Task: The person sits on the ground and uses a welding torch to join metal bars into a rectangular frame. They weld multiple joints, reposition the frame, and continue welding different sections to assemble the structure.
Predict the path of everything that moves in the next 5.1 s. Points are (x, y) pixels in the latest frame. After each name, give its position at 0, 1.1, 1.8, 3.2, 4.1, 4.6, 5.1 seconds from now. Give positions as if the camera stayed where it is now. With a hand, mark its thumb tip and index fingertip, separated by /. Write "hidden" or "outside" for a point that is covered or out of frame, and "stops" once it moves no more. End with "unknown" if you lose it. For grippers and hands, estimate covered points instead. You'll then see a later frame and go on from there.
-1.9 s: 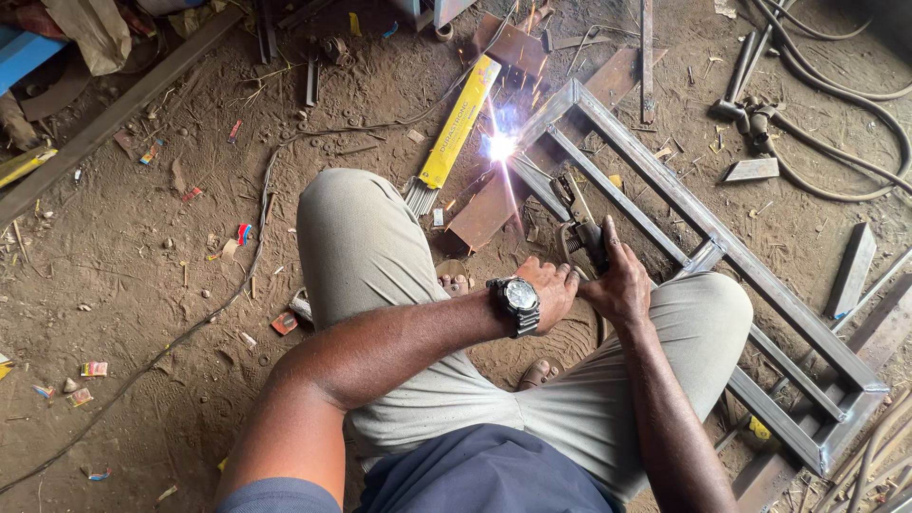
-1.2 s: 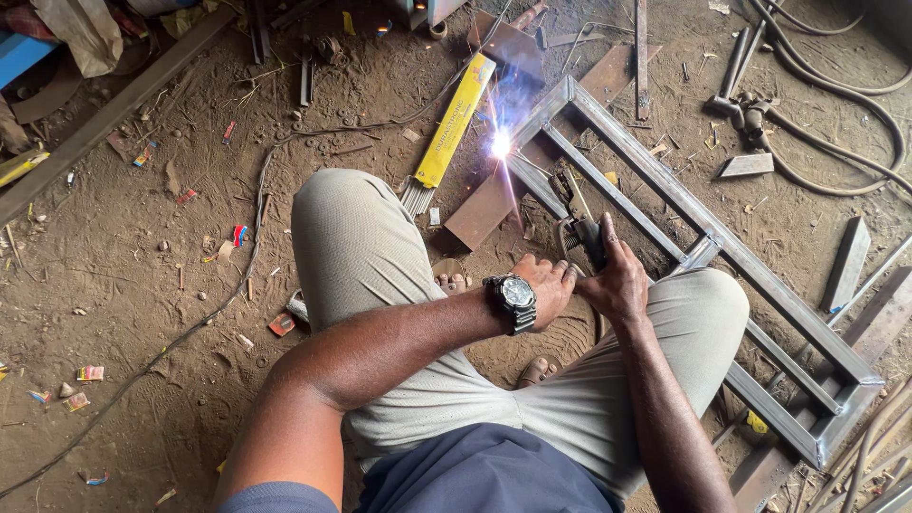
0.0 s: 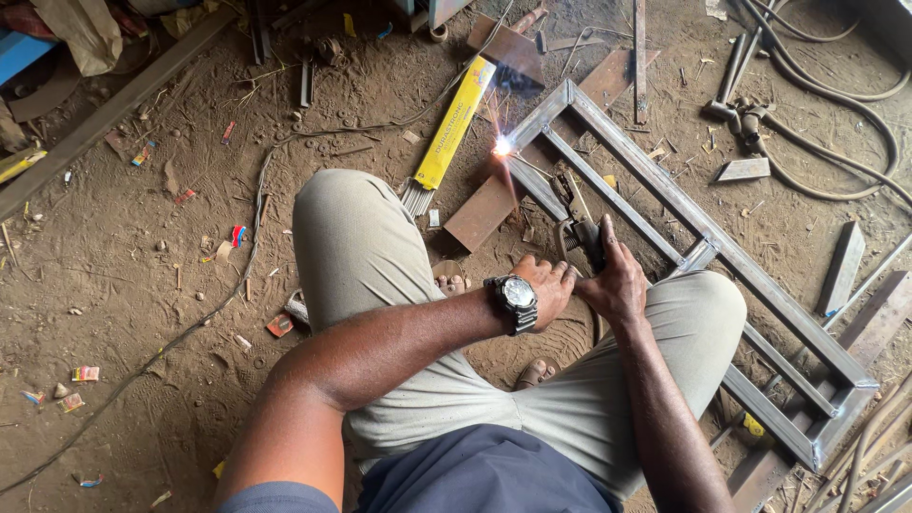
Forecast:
welding electrode holder with rod: (583, 228) (584, 226) (582, 229) (578, 235) (598, 192) (594, 196) (641, 200)
left hand: (543, 309)/(570, 264) (546, 301)/(569, 262) (543, 301)/(567, 261) (543, 299)/(569, 254) (556, 282)/(581, 239) (553, 284)/(580, 242) (535, 294)/(561, 250)
right hand: (569, 277)/(612, 215) (568, 274)/(611, 211) (565, 276)/(610, 213) (564, 278)/(591, 213) (580, 252)/(624, 183) (575, 254)/(616, 186) (601, 231)/(679, 205)

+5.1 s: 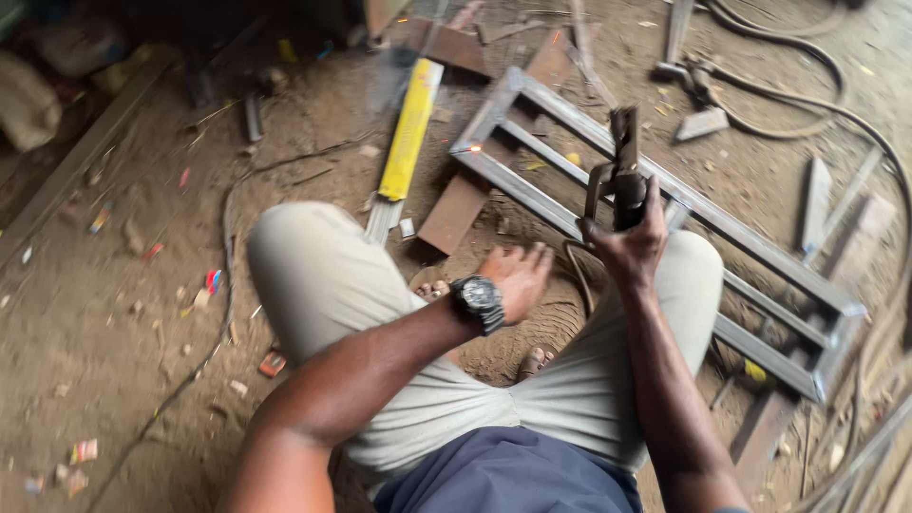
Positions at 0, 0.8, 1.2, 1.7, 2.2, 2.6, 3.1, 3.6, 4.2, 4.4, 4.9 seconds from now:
welding electrode holder with rod: (626, 174) outside (794, 456) (727, 407) (709, 397) (709, 397) (709, 397) (709, 397) (709, 397) (709, 397) (704, 405)
rectangular steel tube frame: (663, 228) (663, 228) (663, 228) (696, 175) (684, 181) (676, 181) (703, 160) (698, 159) (673, 170) (680, 170) (688, 170)
left hand: (525, 294)/(546, 241) (522, 248)/(557, 179) (535, 219)/(566, 172) (568, 183)/(588, 136) (592, 145)/(603, 132) (585, 142)/(597, 131) (593, 98)/(606, 92) (619, 64)/(634, 52) (616, 65)/(632, 54) (622, 54)/(629, 47) (625, 62)/(630, 60)
right hand: (586, 213)/(666, 172) outside (745, 461)/(782, 476) (690, 397)/(737, 421) (718, 272)/(747, 238) (727, 241)/(730, 228) (804, 210)/(796, 203) (790, 194)/(805, 166) (727, 244)/(728, 226) (740, 231)/(734, 226) (752, 219)/(745, 218)

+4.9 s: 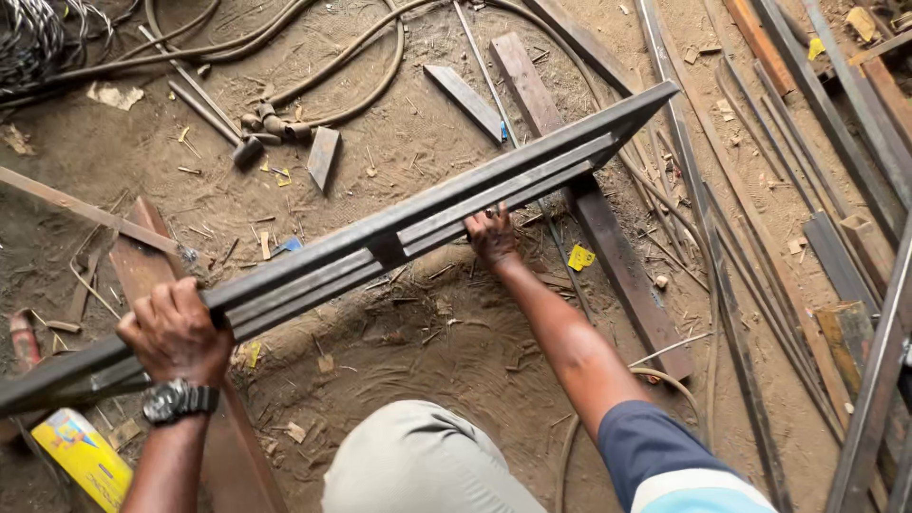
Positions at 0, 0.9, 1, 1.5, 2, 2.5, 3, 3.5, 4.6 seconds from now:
welding electrode holder with rod: (626, 443) (636, 451) (642, 462) outside outside (910, 351) (867, 324) stops
rectangular steel tube frame: (385, 247) (386, 272) (384, 276) (377, 295) (390, 315) stops
left hand: (194, 304)/(194, 297) (235, 334)/(199, 301) (231, 332)/(202, 307) (223, 344)/(206, 319) (235, 368)/(217, 342) stops
right hand: (472, 217)/(467, 220) (612, 452)/(646, 434) (623, 455)/(657, 440) (904, 434)/outside outside (770, 330)/(850, 324) (745, 309)/(819, 305) stops

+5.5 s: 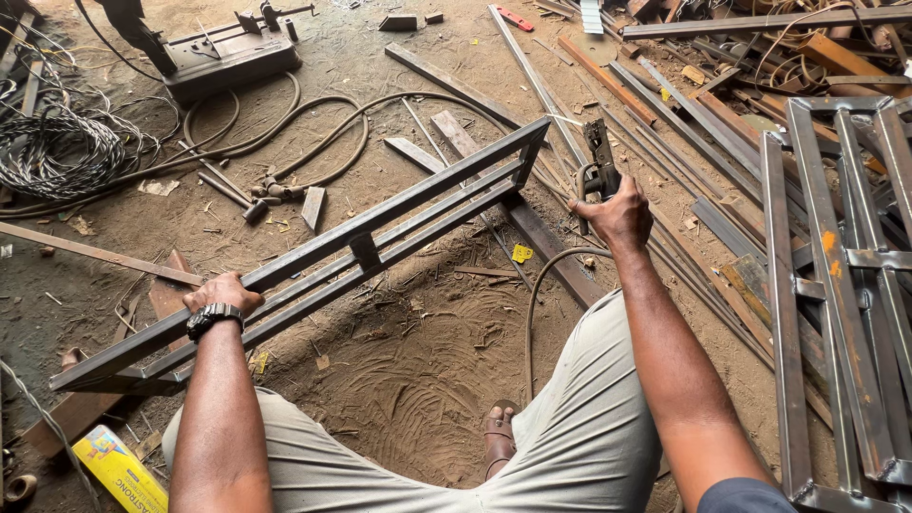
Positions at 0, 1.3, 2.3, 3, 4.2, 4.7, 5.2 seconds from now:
welding electrode holder with rod: (601, 165) (604, 167) (606, 167) (605, 167) (615, 180) (549, 244) (546, 234)
right hand: (572, 201)/(611, 188) (575, 201)/(616, 191) (576, 204)/(619, 186) (573, 199)/(618, 184) (585, 213)/(628, 212) (561, 267)/(568, 240) (548, 262)/(563, 231)

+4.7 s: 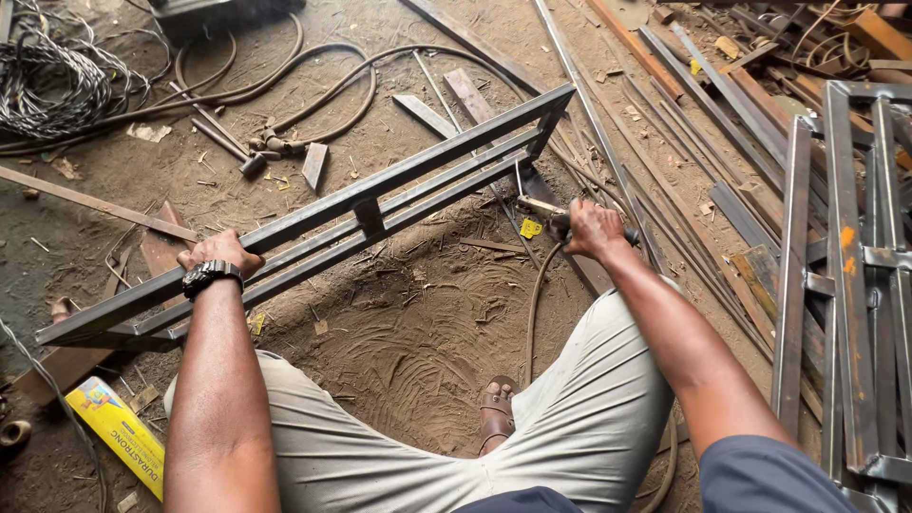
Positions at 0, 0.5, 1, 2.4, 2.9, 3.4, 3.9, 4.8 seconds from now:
welding electrode holder with rod: (561, 218) (559, 208) (559, 209) (559, 208) (558, 208) (558, 208) (559, 208) (536, 228)
left hand: (250, 263)/(236, 249) (249, 266)/(237, 250) (248, 265)/(236, 251) (249, 266)/(234, 250) (247, 266)/(234, 250) (251, 267)/(235, 251) (253, 267)/(234, 250) (263, 260)/(229, 232)
right hand: (572, 243)/(582, 216) (558, 237)/(577, 206) (560, 237)/(578, 207) (553, 241)/(577, 206) (553, 240)/(578, 206) (552, 242)/(578, 205) (552, 240)/(580, 205) (547, 261)/(554, 225)

